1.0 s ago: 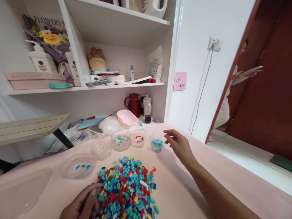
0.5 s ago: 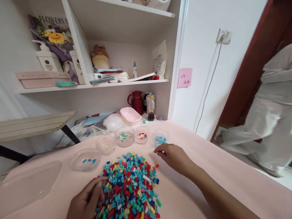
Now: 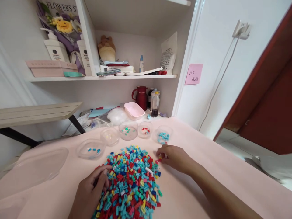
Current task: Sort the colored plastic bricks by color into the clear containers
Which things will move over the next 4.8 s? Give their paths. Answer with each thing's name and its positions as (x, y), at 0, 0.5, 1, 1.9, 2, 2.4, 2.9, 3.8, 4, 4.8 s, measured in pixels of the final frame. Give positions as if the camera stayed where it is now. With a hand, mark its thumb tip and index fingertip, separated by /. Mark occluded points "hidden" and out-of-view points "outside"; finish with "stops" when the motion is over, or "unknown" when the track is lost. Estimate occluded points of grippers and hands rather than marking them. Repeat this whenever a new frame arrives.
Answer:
right hand: (165, 161)/(159, 159) (164, 159)/(160, 158) (163, 161)/(157, 158) (157, 162)/(152, 158) (157, 162)/(153, 158) (158, 156)/(158, 156) (166, 137)/(164, 140) (162, 152)/(159, 148) (161, 150)/(159, 149) (151, 140)/(147, 141)

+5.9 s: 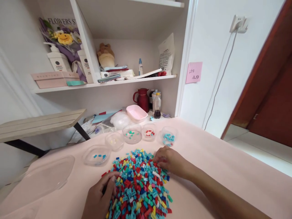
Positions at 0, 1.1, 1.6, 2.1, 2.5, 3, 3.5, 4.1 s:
right hand: (160, 165)/(155, 164) (155, 127)/(153, 125) (156, 153)/(153, 155) (156, 158)/(153, 156) (158, 157)/(155, 157) (145, 136)/(144, 139) (152, 145)/(150, 148) (176, 172)/(171, 170)

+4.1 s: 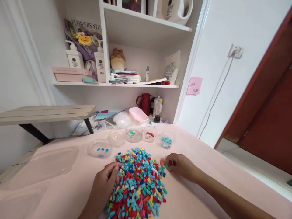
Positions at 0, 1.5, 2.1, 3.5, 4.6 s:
right hand: (172, 170)/(168, 168) (149, 158)/(142, 153) (165, 147)/(160, 147) (170, 152)/(168, 152) (171, 136)/(168, 137)

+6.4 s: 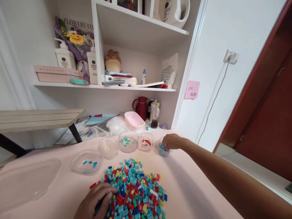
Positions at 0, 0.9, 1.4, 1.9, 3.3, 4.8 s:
small red brick: hidden hidden (163, 148) (150, 140) hidden hidden

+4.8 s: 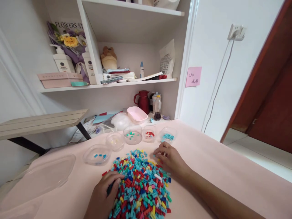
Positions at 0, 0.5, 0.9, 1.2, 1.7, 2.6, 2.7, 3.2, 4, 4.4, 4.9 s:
right hand: (158, 154)/(154, 155) (180, 132)/(178, 130) (178, 134)/(174, 132) (165, 152)/(163, 154) (163, 161)/(157, 157) (169, 171)/(162, 167) (169, 173)/(162, 167) (167, 149)/(164, 148) (163, 168)/(157, 166) (160, 169)/(153, 164) (158, 165)/(154, 165)

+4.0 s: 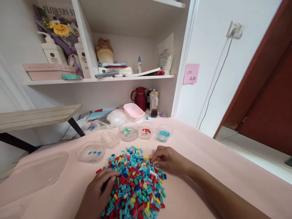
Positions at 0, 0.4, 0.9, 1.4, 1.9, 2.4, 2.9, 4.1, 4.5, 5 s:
right hand: (157, 165)/(152, 163) (155, 166)/(148, 161) (153, 162)/(149, 162) (155, 165)/(150, 163) (158, 154)/(156, 155) (173, 129)/(172, 127) (156, 155)/(152, 155) (160, 140)/(159, 142) (174, 128)/(172, 126) (150, 152)/(142, 148)

